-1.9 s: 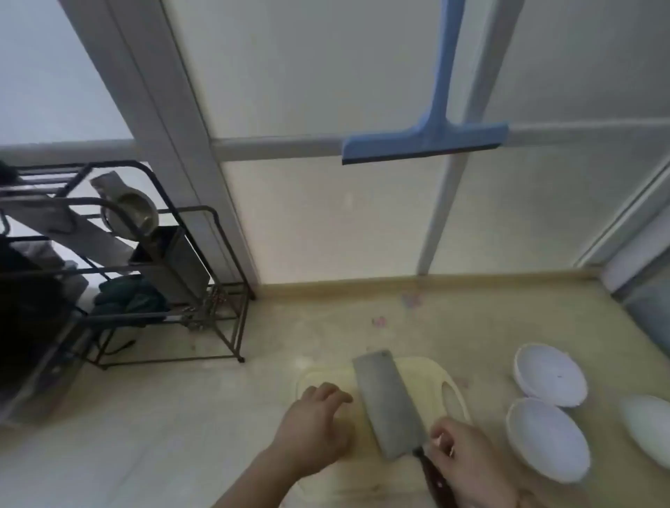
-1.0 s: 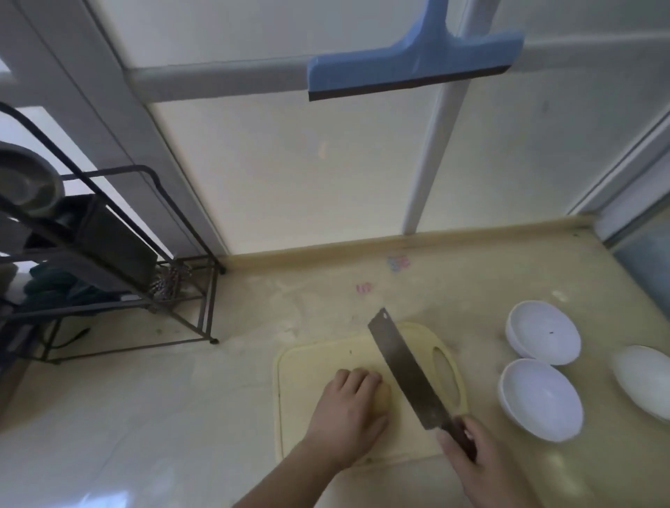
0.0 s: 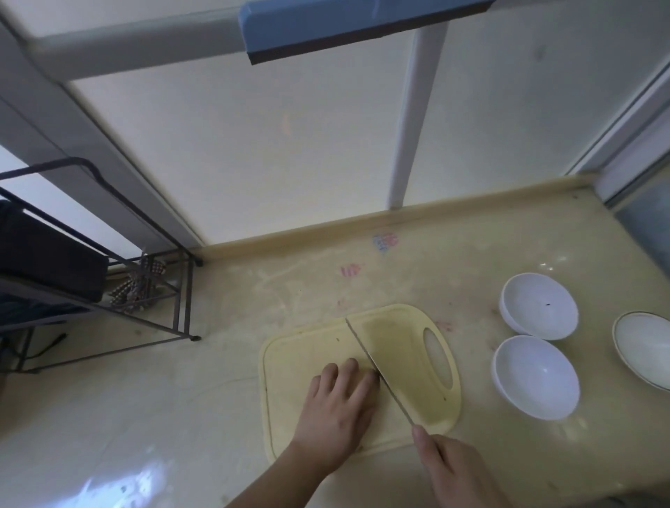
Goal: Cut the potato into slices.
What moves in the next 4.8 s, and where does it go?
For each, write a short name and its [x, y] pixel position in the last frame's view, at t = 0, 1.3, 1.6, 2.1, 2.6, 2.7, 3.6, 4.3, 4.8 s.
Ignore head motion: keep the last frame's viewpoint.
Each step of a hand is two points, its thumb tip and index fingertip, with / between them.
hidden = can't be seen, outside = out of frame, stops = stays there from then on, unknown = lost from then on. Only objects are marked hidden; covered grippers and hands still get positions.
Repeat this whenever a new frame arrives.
steel cleaver with dark handle: [389, 388] [383, 384] [384, 397] [378, 389] [375, 382] [375, 384] [375, 397] [374, 385] [372, 404]
potato: [360, 389] [356, 390] [355, 392] [356, 394] [356, 394] [355, 395] [354, 399] stops
left hand: [372, 409]/[369, 376] [370, 409]/[362, 382] [369, 409]/[362, 379] [370, 408]/[363, 379] [366, 409]/[362, 381] [366, 409]/[359, 380] [364, 411]/[356, 381] [359, 413]/[355, 386] [355, 414]/[354, 388]
right hand: [418, 417]/[426, 475] [409, 415]/[428, 466] [407, 438]/[425, 490] [400, 418]/[420, 473] [400, 416]/[421, 468] [400, 423]/[423, 478] [395, 436]/[407, 485] [401, 424]/[417, 476] [405, 448]/[409, 498]

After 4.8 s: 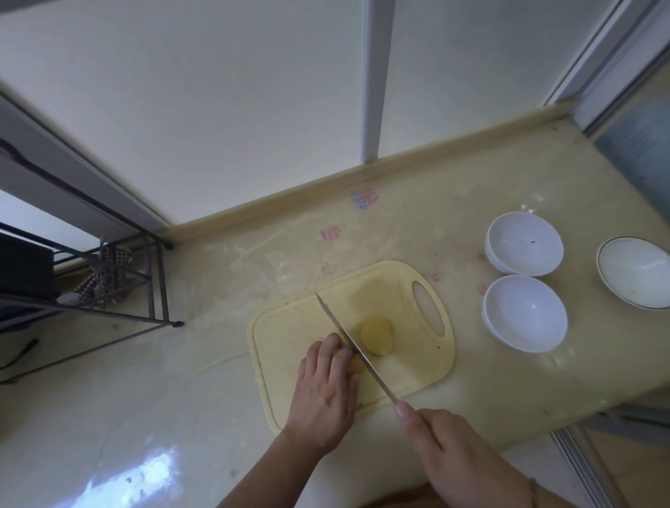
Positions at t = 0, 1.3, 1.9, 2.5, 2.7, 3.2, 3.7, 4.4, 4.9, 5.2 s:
steel cleaver with dark handle: [366, 362] [354, 355] [359, 362] [345, 344] [350, 345] [347, 351] [363, 354] [355, 355] stops
right hand: [403, 400]/[412, 445] [384, 389]/[412, 442] [390, 399]/[397, 437] [367, 381]/[384, 426] [377, 372]/[397, 415] [380, 393]/[405, 443] [396, 391]/[421, 432] [389, 391]/[416, 431] [387, 398]/[421, 450] [389, 397]/[416, 449]

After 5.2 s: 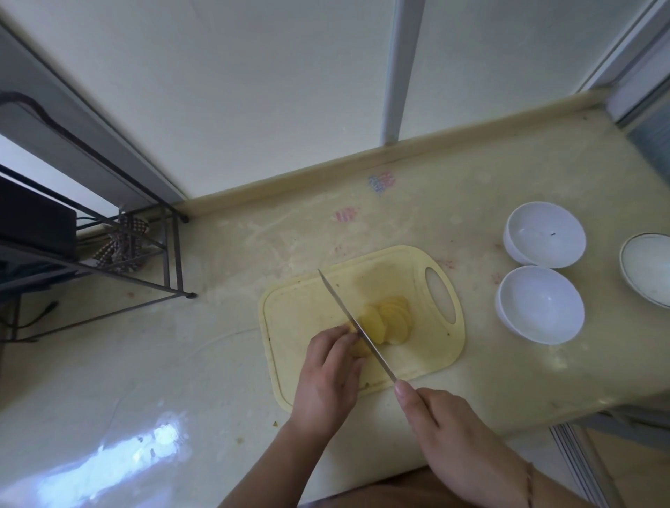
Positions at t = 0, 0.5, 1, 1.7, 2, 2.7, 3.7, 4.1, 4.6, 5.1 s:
steel cleaver with dark handle: [366, 337] [348, 340] [371, 331] [378, 338] [373, 327] [373, 328] [378, 341] [374, 340] [356, 325] [373, 333]
right hand: [399, 375]/[423, 428] [377, 379]/[396, 425] [402, 363]/[421, 416] [407, 386]/[430, 433] [397, 363]/[413, 410] [408, 366]/[425, 413] [416, 385]/[432, 430] [413, 378]/[429, 424] [380, 362]/[392, 404] [406, 372]/[426, 419]

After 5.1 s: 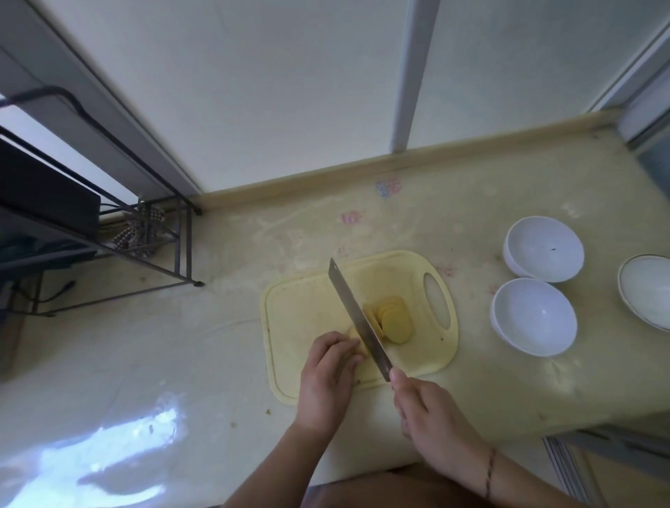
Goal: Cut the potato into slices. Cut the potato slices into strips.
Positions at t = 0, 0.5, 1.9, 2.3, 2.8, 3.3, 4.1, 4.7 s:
steel cleaver with dark handle: [365, 330] [363, 338] [350, 329] [356, 330] [374, 327] [453, 317] [418, 300] [439, 291]
potato: [357, 342] [353, 343] [351, 347] [352, 343] [356, 343] [371, 326] [304, 299] [298, 302]
stack of potato slices: [395, 320] [395, 320] [395, 320] [395, 320] [395, 320] [395, 320] [395, 320] [366, 294]
left hand: [357, 352]/[354, 341] [354, 354]/[351, 347] [349, 353]/[351, 349] [356, 353]/[348, 344] [362, 356]/[351, 337] [400, 336]/[377, 300] [366, 316]/[347, 281] [382, 305]/[380, 282]
right hand: [393, 369]/[410, 416] [394, 381]/[412, 428] [376, 362]/[390, 407] [379, 363]/[397, 412] [405, 361]/[419, 407] [489, 353]/[505, 410] [443, 335]/[451, 387] [465, 329]/[466, 379]

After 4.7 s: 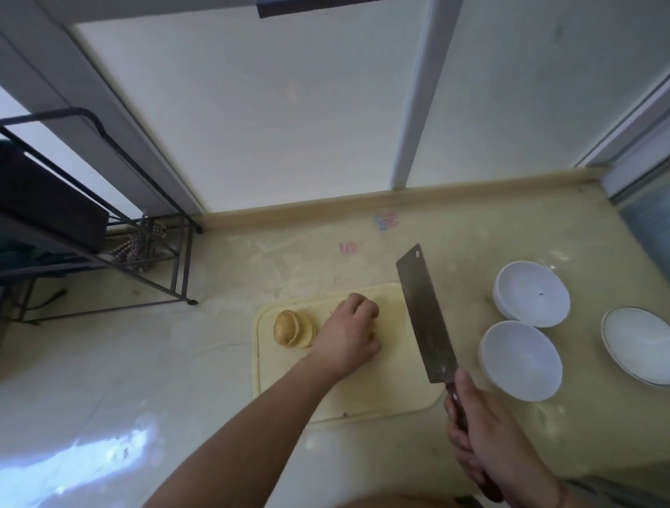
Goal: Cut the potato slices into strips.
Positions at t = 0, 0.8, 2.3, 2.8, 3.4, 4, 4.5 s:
steel cleaver with dark handle: [430, 329] [398, 328] [405, 367] [406, 365] [414, 354] [410, 362] [418, 336]
stack of potato slices: [358, 325] [331, 327] stops
small potato end piece: hidden hidden hidden [382, 358] [391, 345] stops
left hand: [374, 337]/[373, 314] [338, 327]/[345, 309] [382, 361]/[384, 356] [377, 363]/[383, 356] [394, 356]/[389, 346] [383, 356]/[389, 351] [384, 358]/[388, 345]
right hand: [454, 369]/[453, 421] [422, 354]/[440, 399] [441, 400]/[455, 445] [440, 401]/[464, 446] [443, 388]/[462, 431] [443, 397]/[463, 444] [449, 373]/[466, 417]

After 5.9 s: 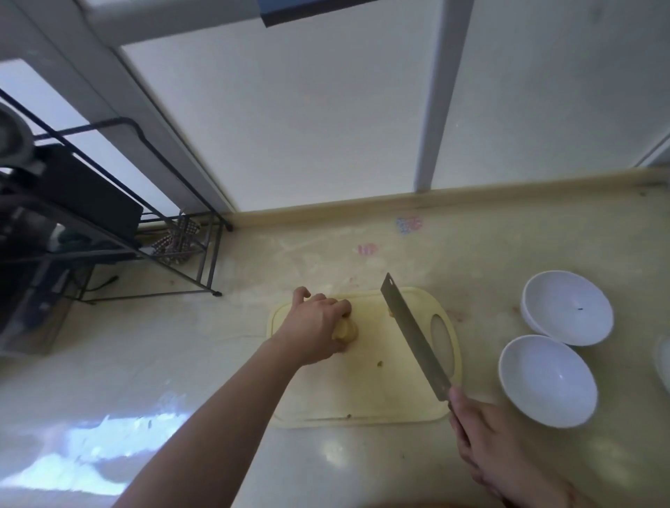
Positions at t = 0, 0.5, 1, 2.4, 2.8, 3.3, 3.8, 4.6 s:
steel cleaver with dark handle: [422, 350] [415, 354] [412, 354] [419, 363] [421, 369] stops
stack of potato slices: [343, 330] [347, 334] [347, 337] [359, 349] [386, 367] [387, 365] [372, 380] [364, 363]
left hand: [346, 345]/[345, 312] [352, 343]/[351, 315] [348, 361]/[333, 333] [387, 346]/[360, 336] [398, 374]/[383, 365] [399, 374]/[387, 348] [383, 381]/[378, 375] [374, 362]/[376, 363]
right hand: [449, 385]/[463, 434] [442, 390]/[460, 438] [438, 389]/[459, 436] [446, 396]/[466, 444] [450, 401]/[471, 450] stops

